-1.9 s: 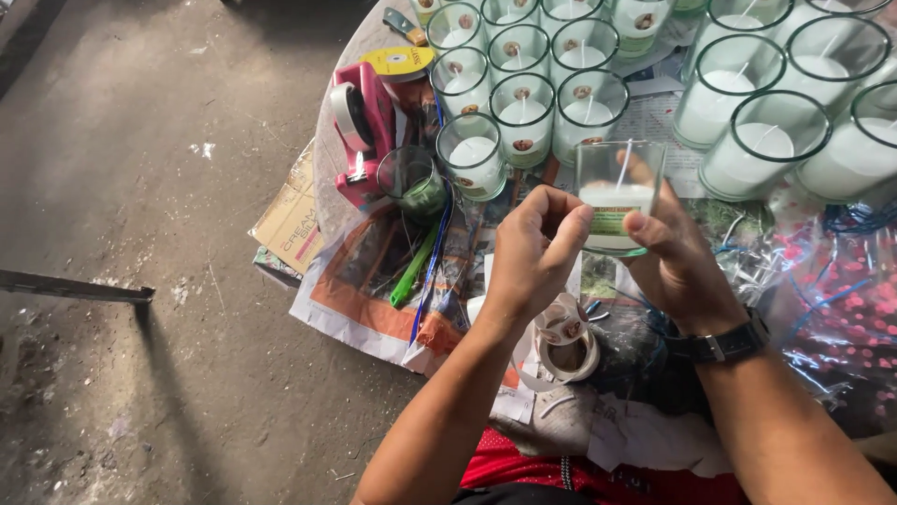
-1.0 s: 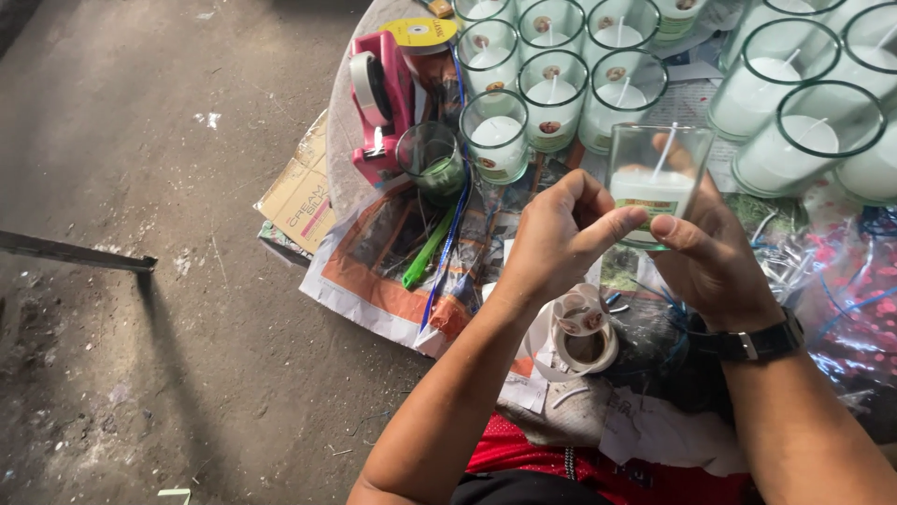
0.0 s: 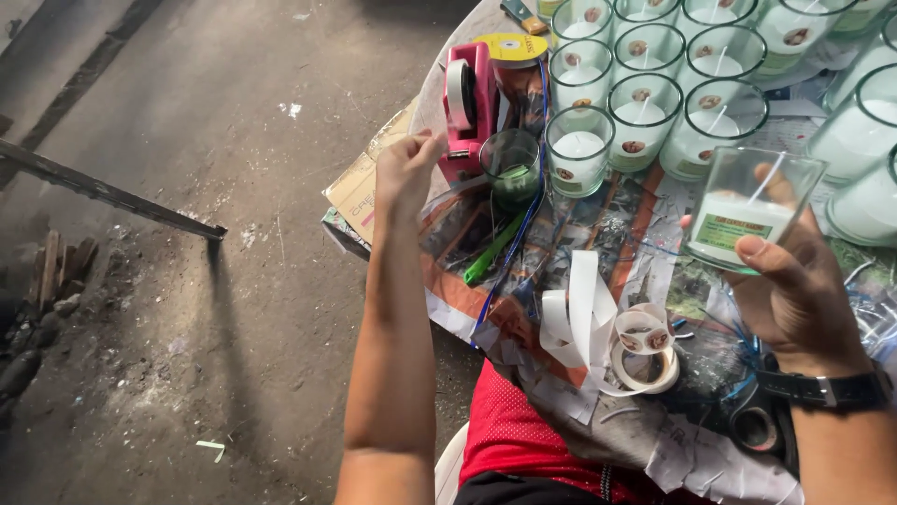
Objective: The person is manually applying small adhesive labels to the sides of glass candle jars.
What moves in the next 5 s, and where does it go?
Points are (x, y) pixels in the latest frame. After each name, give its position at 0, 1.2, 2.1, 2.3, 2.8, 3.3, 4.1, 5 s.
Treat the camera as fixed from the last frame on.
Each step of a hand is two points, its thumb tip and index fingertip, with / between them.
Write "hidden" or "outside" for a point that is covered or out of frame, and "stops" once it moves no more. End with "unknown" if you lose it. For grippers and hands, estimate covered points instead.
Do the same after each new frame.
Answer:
glass candle jar: (750, 210) (725, 222) (724, 223) (726, 223) (748, 226) (804, 194) (757, 205) (728, 210)
green rectangular label: (732, 234) (710, 250) (714, 252) (715, 252) (766, 257) (815, 221) (744, 227) (721, 234)
piece of clear tape: (451, 151) (686, 240) (701, 249) (702, 248) (740, 251) hidden hidden hidden
left hand: (444, 136)/(445, 159) (689, 257)/(656, 245) (690, 246)/(657, 239) (686, 246)/(653, 236) (707, 250)/(640, 222) (777, 331)/(730, 196) (485, 146)/(465, 132) (461, 169)/(468, 177)
right hand: (744, 250)/(749, 174) (726, 257)/(721, 184) (733, 258)/(721, 175) (733, 259)/(720, 176) (788, 264)/(721, 183) (844, 232)/(767, 177) (765, 243)/(751, 176) (743, 248)/(727, 176)

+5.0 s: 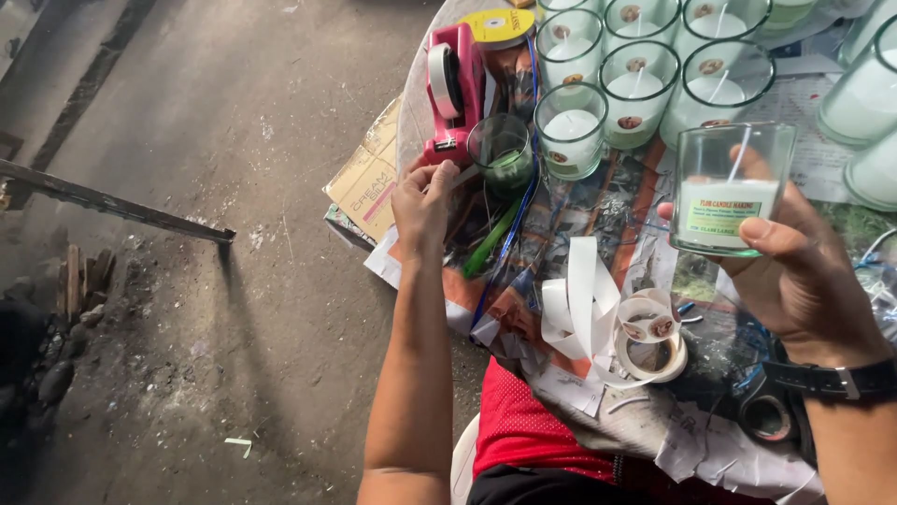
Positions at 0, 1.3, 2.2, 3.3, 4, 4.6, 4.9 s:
glass candle jar: (730, 191) (724, 211) (712, 224) (705, 205) (702, 229) (666, 218) (666, 218)
piece of clear tape: (464, 174) (732, 178) (733, 211) hidden hidden hidden hidden
left hand: (448, 163)/(456, 171) (731, 220)/(758, 219) (715, 220)/(735, 203) (729, 195)/(700, 126) (713, 281)/(760, 176) (625, 425)/(617, 363) (601, 342)/(577, 336)
right hand: (747, 233)/(729, 152) (770, 208)/(727, 180) (720, 228)/(712, 180) (730, 237)/(719, 171) (798, 189)/(771, 170) (729, 291)/(714, 278) (683, 333)/(661, 312)

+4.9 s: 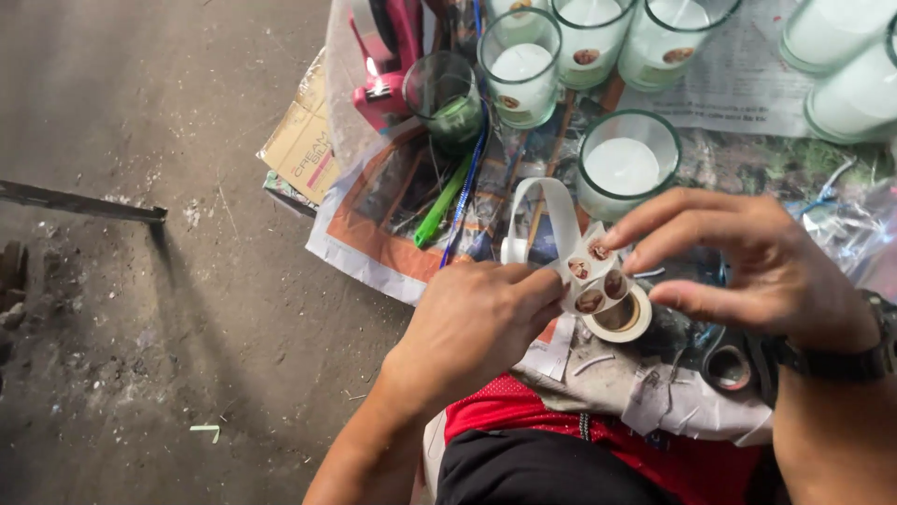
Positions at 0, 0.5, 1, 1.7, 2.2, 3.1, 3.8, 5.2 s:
glass candle jar: (626, 168) (626, 168) (626, 168) (626, 168) (626, 168) (626, 168) (722, 161) (712, 156)
white strip of round stickers: (568, 260) (580, 238) (589, 228) (552, 251) (582, 274) (586, 284) stops
small round picture sticker: hidden (591, 267) (609, 254) (578, 276) (622, 253) (608, 176) (730, 149) (702, 155)
green rectangular label: hidden hidden hidden hidden hidden hidden (710, 204) (688, 208)
left hand: (565, 307)/(539, 302) (565, 255)/(564, 238) (612, 276)/(596, 257) (532, 227)/(540, 234) (616, 256)/(591, 201) (589, 181)/(586, 184) (700, 150)/(690, 148) (697, 160)/(661, 163)
right hand: (653, 294)/(629, 272) (614, 272)/(607, 269) (620, 271)/(610, 258) (585, 281)/(576, 255) (635, 250)/(638, 270) (619, 230)/(692, 100) (793, 135)/(780, 108) (700, 160)/(736, 91)

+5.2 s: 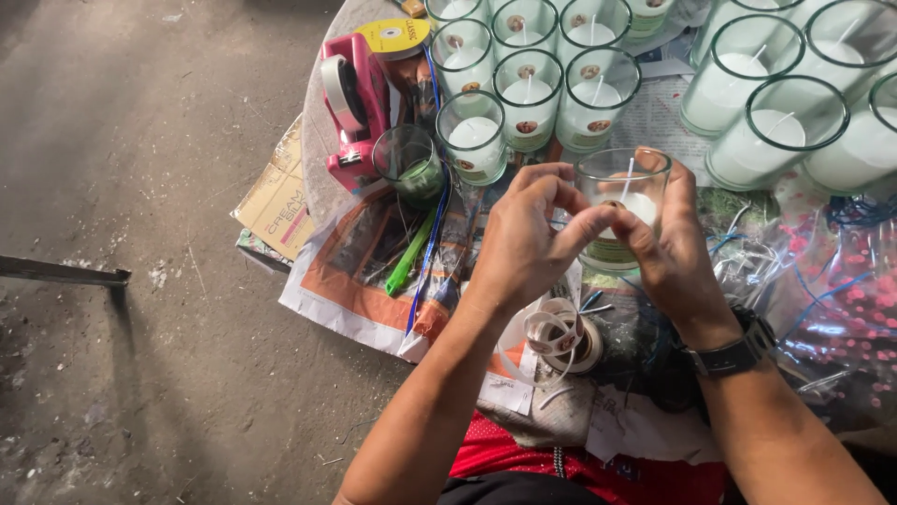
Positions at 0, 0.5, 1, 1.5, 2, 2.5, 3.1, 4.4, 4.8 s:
glass candle jar: (621, 208) (617, 219) outside outside hidden hidden (668, 37) stops
glass candle jar: (739, 73) (739, 73) (739, 73) (739, 73) (739, 70) (739, 24) (620, 231) (610, 242) (610, 242)
small round picture sticker: (611, 208) hidden hidden hidden hidden hidden (661, 49) stops
left hand: (608, 212)/(584, 214) (612, 227)/(577, 142) outside (729, 15)/outside (727, 27)/(757, 23) (731, 38)/outside (600, 234)/(593, 248) (423, 182)/(410, 191) (391, 145)/(388, 145)
right hand: (612, 211)/(635, 156) (590, 248)/(640, 153) (676, 191)/(725, 121) (657, 199)/(694, 140) (645, 200)/(677, 146) (669, 189)/(683, 149) (752, 186)/(726, 148) (731, 192)/(702, 162) (728, 194)/(697, 162)

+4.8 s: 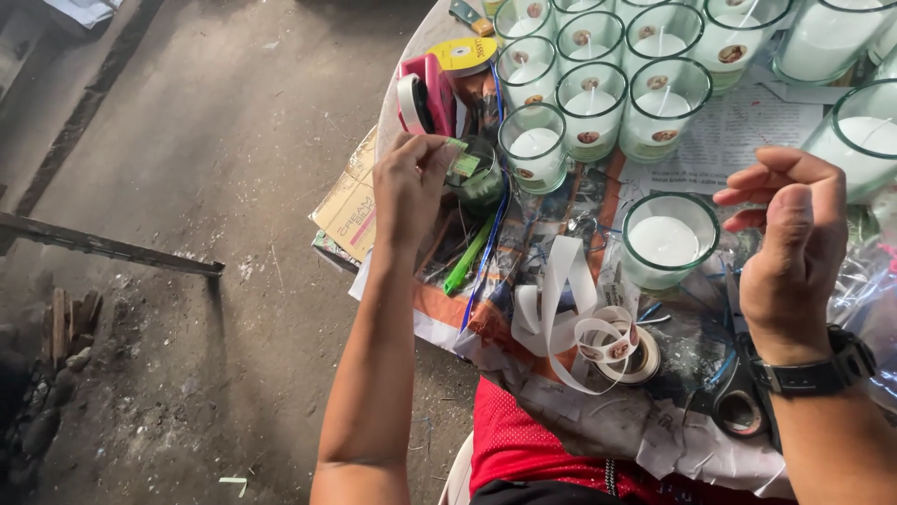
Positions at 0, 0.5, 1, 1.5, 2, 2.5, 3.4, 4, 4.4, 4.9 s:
glass candle jar: (667, 241) (667, 241) (667, 241) (667, 241) (754, 195) (728, 181) (707, 185) stops
green rectangular label: (457, 146) (456, 157) (690, 212) (630, 173) (684, 206) (705, 210) (694, 208) (688, 211) (694, 213) (696, 209)
piece of clear tape: hidden hidden hidden hidden hidden hidden hidden hidden (421, 166) (430, 197)
left hand: (456, 146)/(453, 147) (448, 150)/(450, 149) (669, 218)/(663, 221) (601, 176)/(601, 180) (655, 199)/(650, 212) (684, 210)/(671, 176) (679, 208)/(661, 168) (411, 138)/(410, 170) (409, 161)/(422, 180) (407, 186)/(409, 191)
right hand: (797, 191)/(768, 161) (786, 192)/(757, 163) (702, 229)/(701, 220) (645, 281)/(706, 157) (862, 147)/(732, 145) (766, 186)/(727, 124) (708, 213)/(704, 131) (703, 216)/(714, 137) stops

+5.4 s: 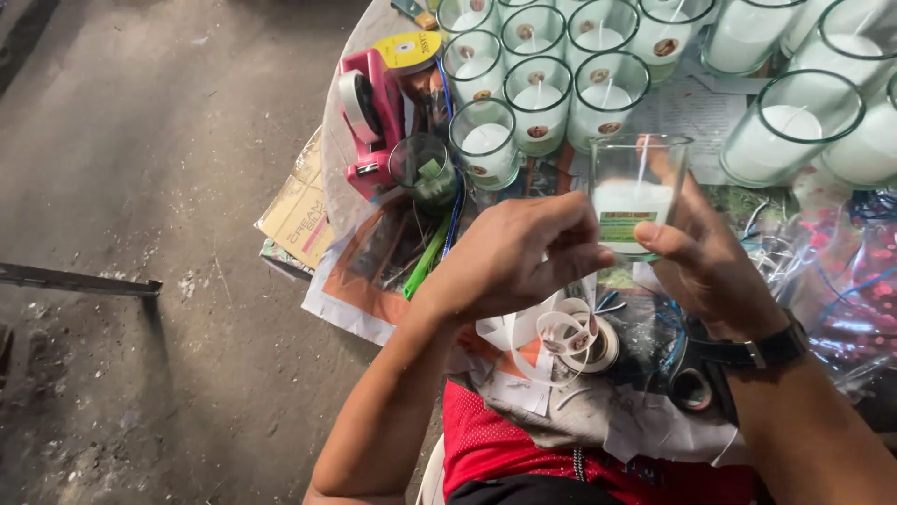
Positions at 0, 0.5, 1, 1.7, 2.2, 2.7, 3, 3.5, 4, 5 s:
glass candle jar: (635, 196) (638, 201) (669, 189) (682, 184) (613, 208) (620, 200) (617, 202) (602, 211) (619, 209) (623, 213)
green rectangular label: (626, 227) (633, 233) (677, 216) (693, 208) (607, 236) (611, 226) (611, 227) (615, 227) hidden hidden
piece of clear tape: (600, 241) (628, 230) hidden hidden hidden hidden hidden hidden hidden hidden
piece of clear tape: hidden hidden hidden hidden (370, 147) (384, 195) (390, 192) (538, 195) (624, 178) (630, 204)
left hand: (614, 258)/(575, 250) (617, 227)/(568, 223) (623, 265)/(584, 176) (452, 185)/(424, 148) (361, 135)/(337, 171) (363, 167)/(376, 178) (372, 179)/(375, 196) (531, 194)/(538, 200) (634, 200)/(639, 211) (622, 212)/(628, 197)
right hand: (640, 229)/(632, 141) (651, 236)/(634, 142) (696, 225)/(651, 148) (714, 223)/(667, 148) (627, 242)/(621, 163) (626, 231)/(625, 153) (628, 229)/(623, 159) (638, 216)/(616, 181) (638, 202)/(613, 184) (628, 217)/(609, 178)

